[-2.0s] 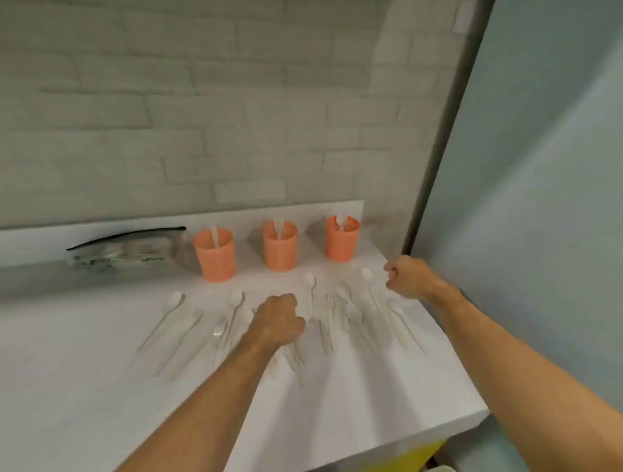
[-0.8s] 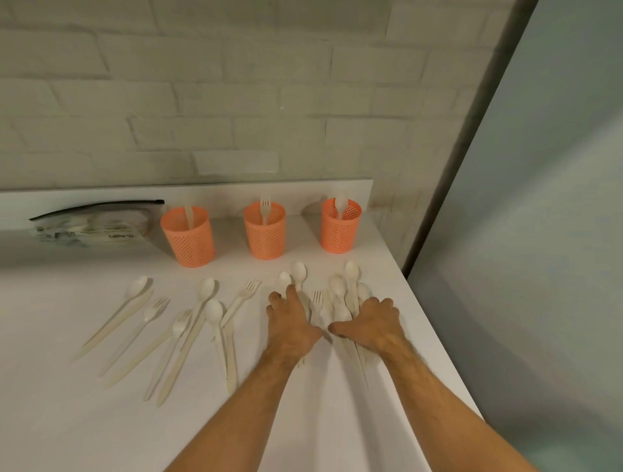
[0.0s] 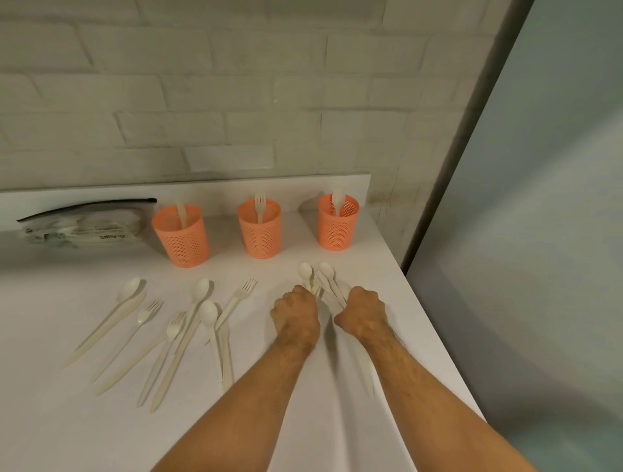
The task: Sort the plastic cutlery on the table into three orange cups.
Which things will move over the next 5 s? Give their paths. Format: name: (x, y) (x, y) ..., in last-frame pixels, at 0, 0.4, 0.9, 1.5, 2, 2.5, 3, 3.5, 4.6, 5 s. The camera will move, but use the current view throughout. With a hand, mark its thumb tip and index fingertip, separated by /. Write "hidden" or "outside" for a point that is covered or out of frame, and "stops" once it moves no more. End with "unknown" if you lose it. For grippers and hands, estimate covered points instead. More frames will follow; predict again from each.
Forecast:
bunch of white plastic cutlery: (308, 290) (301, 288) (305, 264) (302, 288) (296, 285) (298, 262) (294, 265) (309, 287) (295, 297) (237, 282)
bunch of white plastic cutlery: (339, 294) (346, 283) (373, 243) (354, 251) (352, 288) (330, 271) (370, 256) (343, 262) hidden hidden
left hand: (300, 314)/(297, 299) (303, 291)/(298, 291) (317, 262)/(315, 255) (316, 285)/(314, 288) (310, 289)/(310, 286) (297, 283)/(288, 283) (309, 275)/(308, 273) (334, 276)/(341, 273) (292, 287)/(320, 280) (262, 277)/(271, 268)
right hand: (342, 317)/(349, 305) (351, 298)/(355, 296) (343, 253)/(356, 251) (332, 261)/(355, 238) (336, 291)/(344, 290) (330, 299)/(343, 282) (338, 261)/(346, 267) (331, 269)/(325, 273) (311, 296)/(306, 293) (260, 294)/(264, 292)

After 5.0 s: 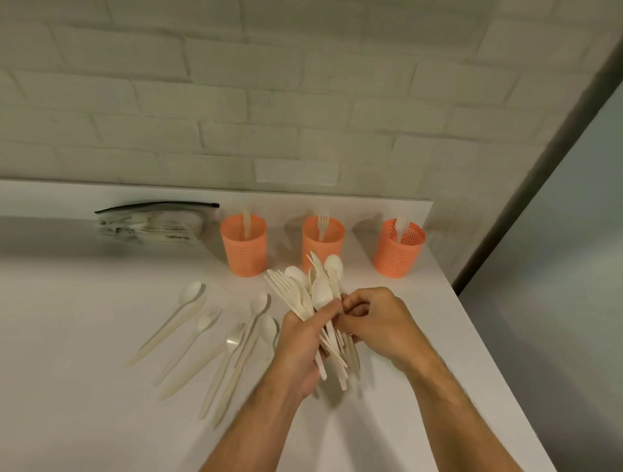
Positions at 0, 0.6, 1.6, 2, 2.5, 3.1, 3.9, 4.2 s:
bunch of white plastic cutlery: (313, 307) (183, 267) (196, 261) (195, 257) (209, 266) (207, 256) (222, 254) (225, 254)
white plastic knife: (331, 297) (255, 189) (202, 205) (202, 205) hidden hidden hidden hidden
white plastic knife: hidden hidden (200, 215) (246, 199) hidden hidden hidden hidden
white plastic knife: hidden hidden (189, 264) (185, 263) (197, 261) (249, 212) hidden hidden
few white plastic forks: hidden hidden hidden hidden hidden (217, 248) (233, 242) (248, 240)
left hand: (337, 304)/(345, 295) (208, 270)/(212, 271) (218, 281)/(210, 282) (215, 269)/(214, 268) (226, 276)/(224, 268) (224, 269)/(219, 253) (243, 269)/(238, 251) (253, 266)/(242, 251)
right hand: (332, 321)/(336, 319) (250, 196)/(256, 194) (205, 197)/(199, 192) (250, 167)/(247, 153) (176, 244)/(174, 235) (248, 183)/(248, 177) (224, 234)/(226, 223) (241, 230)/(244, 220)

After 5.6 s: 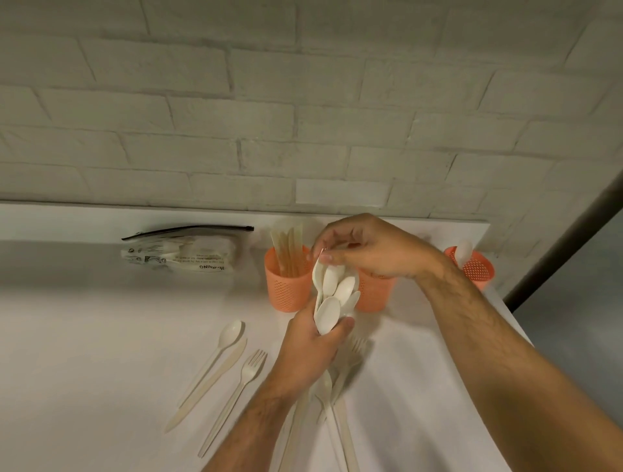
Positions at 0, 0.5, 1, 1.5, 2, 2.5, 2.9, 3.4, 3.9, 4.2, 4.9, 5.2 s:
bunch of white plastic cutlery: (332, 302) (328, 300) (325, 304) (310, 317) (317, 334) (375, 327) (443, 335) (483, 346) (512, 359) (507, 360) (492, 360) (487, 356)
white plastic fork: (321, 268) (386, 237) hidden hidden hidden hidden hidden hidden hidden hidden hidden hidden
left hand: (351, 316)/(349, 303) (347, 309)/(341, 330) (350, 308)/(353, 307) (331, 320)/(340, 329) (337, 343)/(341, 356) (390, 340)/(401, 344) (467, 350)/(461, 344) (504, 343)/(498, 355) (518, 318)/(538, 333) (536, 328)/(551, 338) (486, 301)/(530, 350) (476, 295)/(516, 341)
right hand: (323, 257)/(316, 255) (396, 208)/(392, 203) (338, 291)/(333, 266) (323, 312)/(329, 293) (313, 324)/(323, 305) (383, 307)/(382, 268) (440, 307)/(430, 290) (476, 309)/(470, 304) (502, 317)/(480, 305) (490, 311)/(481, 313) (487, 314)/(469, 298) (489, 316)/(474, 296)

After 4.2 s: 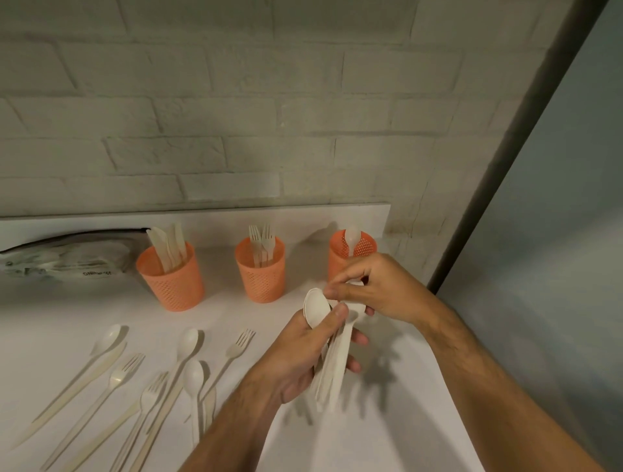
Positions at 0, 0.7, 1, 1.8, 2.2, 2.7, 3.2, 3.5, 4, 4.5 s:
bunch of white plastic cutlery: (333, 336) (325, 337) (323, 334) (327, 327) (337, 281) (345, 261) (363, 235) (354, 241) stops
small bunch of white plastic cutlery: (115, 399) (115, 399) (115, 399) (115, 399) (115, 399) (115, 399) (115, 399) (115, 399) (115, 399) (129, 398)
small bunch of white plastic cutlery: (203, 391) (203, 391) (203, 391) (203, 391) (203, 391) (203, 391) (203, 391) (203, 391) (203, 391) (213, 406)
left hand: (351, 301)/(366, 309) (318, 279)/(359, 323) (313, 274)/(353, 316) (316, 271)/(365, 318) (357, 303)/(357, 306) (352, 296)/(348, 289) (338, 340)/(331, 304) (330, 336)/(330, 306) (147, 367)/(166, 345) (113, 404)/(85, 390)
right hand: (323, 289)/(321, 291) (319, 292)/(313, 278) (321, 294)/(316, 275) (323, 289)/(323, 286) (326, 268)/(317, 240) (328, 266)/(336, 253) (349, 239)/(357, 219) (355, 225)/(369, 193) (262, 364)/(263, 367) (198, 373)/(222, 375)

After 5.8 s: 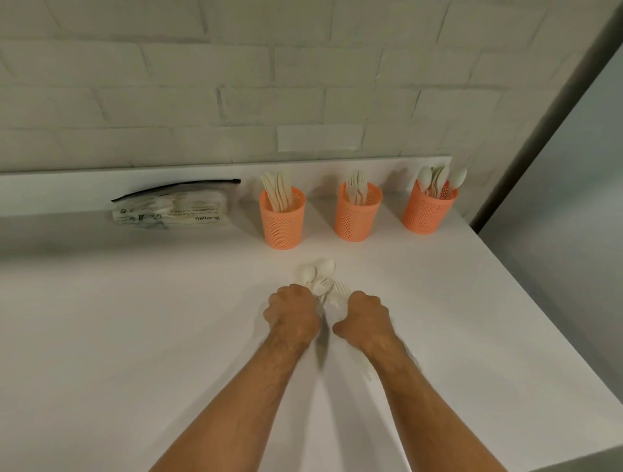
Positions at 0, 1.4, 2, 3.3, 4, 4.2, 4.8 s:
small bunch of white plastic cutlery: (313, 282) (305, 259) (324, 276) (267, 272) (288, 271) (291, 272) (297, 274)
small bunch of white plastic cutlery: (343, 297) (365, 251) hidden hidden hidden hidden hidden
white plastic knife: hidden hidden (355, 277) (287, 178) (281, 183) hidden hidden
left hand: (305, 312)/(294, 297) (331, 259)/(334, 265) (350, 263)/(355, 261) (280, 272)/(282, 284) (296, 276)/(294, 284) (296, 279)/(293, 288) (300, 284)/(298, 281)
right hand: (336, 323)/(350, 309) (343, 258)/(356, 273) (345, 273)/(339, 266) (294, 174)/(298, 162) (289, 235)/(283, 230) (296, 238)/(292, 236) (311, 243)/(301, 246)

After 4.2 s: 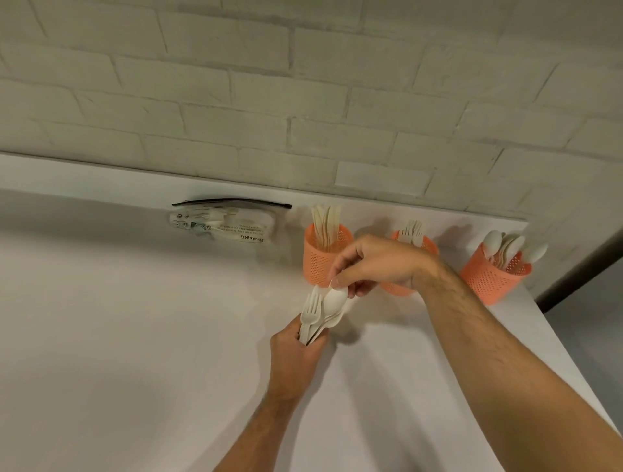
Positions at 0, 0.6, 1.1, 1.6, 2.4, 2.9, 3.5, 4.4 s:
small bunch of white plastic cutlery: (321, 313) (327, 318) (331, 326) (319, 310) (300, 303) (304, 307) (327, 301) (368, 289)
white plastic knife: hidden hidden (342, 306) (327, 273) (340, 229) stops
few white plastic forks: hidden hidden hidden hidden hidden (323, 298) (352, 298) (430, 238)
left hand: (325, 327)/(319, 337) (328, 333)/(327, 332) (337, 336)/(334, 325) (323, 326)/(323, 325) (313, 317)/(311, 319) (324, 318)/(314, 318) (333, 307)/(341, 320) (367, 306)/(378, 317)
right hand: (335, 287)/(330, 284) (349, 294)/(338, 294) (354, 314)/(340, 306) (332, 275)/(325, 260) (337, 206)/(339, 181) (308, 301)/(309, 281) (353, 294)/(341, 281) (432, 223)/(444, 200)

